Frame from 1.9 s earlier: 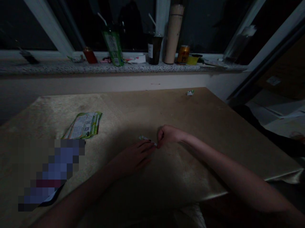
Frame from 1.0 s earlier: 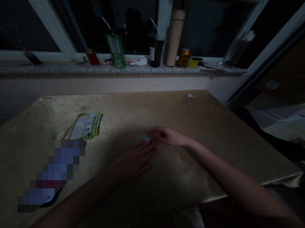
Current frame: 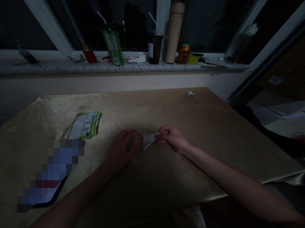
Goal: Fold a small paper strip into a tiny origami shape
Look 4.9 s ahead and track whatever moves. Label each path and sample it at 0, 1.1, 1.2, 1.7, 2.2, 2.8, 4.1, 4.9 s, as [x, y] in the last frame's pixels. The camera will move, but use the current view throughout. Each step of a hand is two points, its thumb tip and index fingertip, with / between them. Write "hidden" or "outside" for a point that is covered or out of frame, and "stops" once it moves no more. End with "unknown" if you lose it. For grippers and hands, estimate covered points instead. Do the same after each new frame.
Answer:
left hand: [139, 142]/[139, 134] [147, 154]/[150, 142] [148, 154]/[150, 142] [149, 157]/[151, 144] [151, 161]/[155, 146] [151, 160]/[153, 143] [153, 162]/[153, 144] [141, 145]/[141, 141]
right hand: [155, 136]/[161, 134] [156, 146]/[156, 141] [156, 145]/[156, 141] [157, 143]/[155, 139] [159, 141]/[157, 138] [159, 139]/[160, 134] [158, 149]/[157, 144] [160, 146]/[153, 142]

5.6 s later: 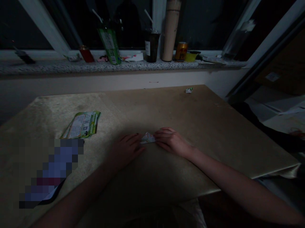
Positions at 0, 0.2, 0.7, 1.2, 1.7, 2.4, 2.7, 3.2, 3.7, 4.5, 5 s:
small folded printed paper: [148, 138] [149, 138] [150, 135] [146, 137] [142, 138] [149, 141] [148, 142] [148, 145] [147, 147] [149, 143] [150, 143]
left hand: [145, 147]/[144, 140] [144, 143]/[143, 141] [143, 141]/[146, 136] [146, 144]/[148, 133] [141, 143]/[145, 132] [146, 142]/[147, 132] [145, 143]/[147, 134] [144, 146]/[148, 139] [146, 141]/[146, 143] stops
right hand: [157, 143]/[154, 142] [157, 143]/[154, 143] [157, 134]/[154, 134] [150, 146]/[146, 132] [148, 149]/[146, 133] [152, 143]/[147, 132] [155, 142]/[147, 137] [153, 144]/[148, 142] [149, 148]/[151, 139] [150, 142]/[154, 142] [148, 148]/[151, 146]

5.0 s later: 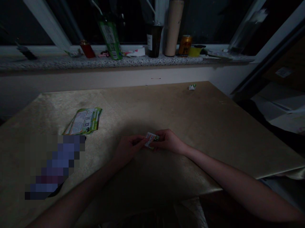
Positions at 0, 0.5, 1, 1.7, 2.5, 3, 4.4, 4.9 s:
small folded printed paper: [151, 140] [152, 141] [149, 140] [148, 146] stops
left hand: [148, 139]/[149, 140] [148, 142]/[152, 142] [145, 138]/[144, 131] [146, 153]/[149, 145] [145, 151]/[149, 148] [146, 143]/[149, 138] [143, 143]/[151, 138] [144, 140]/[146, 130]
right hand: [149, 146]/[151, 143] [150, 146]/[152, 144] [153, 149]/[151, 133] [155, 151]/[153, 147] [151, 148]/[150, 149] [153, 144]/[154, 142] [156, 141]/[157, 136] [159, 149]/[149, 144]

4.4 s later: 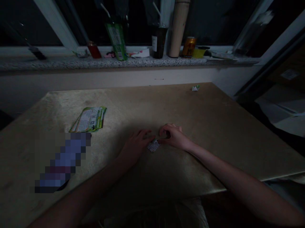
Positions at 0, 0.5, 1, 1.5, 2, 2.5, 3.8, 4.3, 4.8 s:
small folded printed paper: [153, 146] [152, 145] [153, 146] [152, 145] [151, 146] [151, 144] [151, 144] [150, 139] [152, 141]
left hand: [146, 143]/[154, 138] [148, 139]/[149, 130] [149, 152]/[155, 144] [148, 150]/[152, 145] [146, 150]/[152, 146] [143, 147]/[148, 144] [143, 147]/[149, 144] [149, 144]/[150, 134] [150, 143]/[153, 135]
right hand: [159, 141]/[160, 136] [162, 148]/[152, 143] [159, 151]/[152, 146] [158, 153]/[152, 145] [156, 154]/[151, 148] [159, 150]/[151, 145] [153, 158]/[151, 143] [157, 142]/[155, 143] [158, 139]/[156, 135]

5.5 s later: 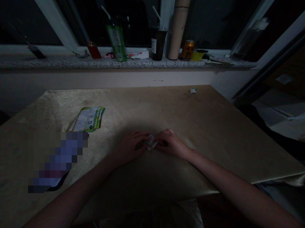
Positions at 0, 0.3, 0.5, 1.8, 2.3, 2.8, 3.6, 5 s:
left hand: [147, 146]/[151, 140] [146, 146]/[150, 142] [146, 149]/[151, 144] [146, 141]/[149, 137] [146, 141]/[150, 137] [146, 142]/[151, 139] [144, 150]/[152, 142] [137, 151]/[147, 145]
right hand: [155, 147]/[153, 143] [155, 147]/[157, 144] [154, 145]/[157, 143] [154, 141]/[159, 142] [155, 140]/[158, 139] [159, 146]/[151, 144] [156, 149]/[150, 144] [159, 147]/[153, 146]

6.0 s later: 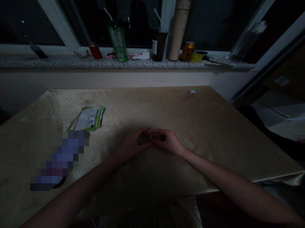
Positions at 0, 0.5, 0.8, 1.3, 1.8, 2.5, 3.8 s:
small folded printed paper: [149, 135] [150, 136] [150, 137] [150, 137] [148, 141] [147, 138] [148, 142]
left hand: [150, 144]/[151, 130] [151, 143]/[154, 134] [151, 146]/[156, 135] [151, 144]/[154, 136] [148, 141]/[147, 130] [149, 143]/[143, 136] [151, 149]/[148, 150]
right hand: [152, 142]/[149, 135] [151, 140]/[152, 137] [150, 142]/[152, 137] [151, 142]/[151, 137] [153, 139]/[148, 136] [153, 142]/[147, 139] [150, 143]/[154, 149]

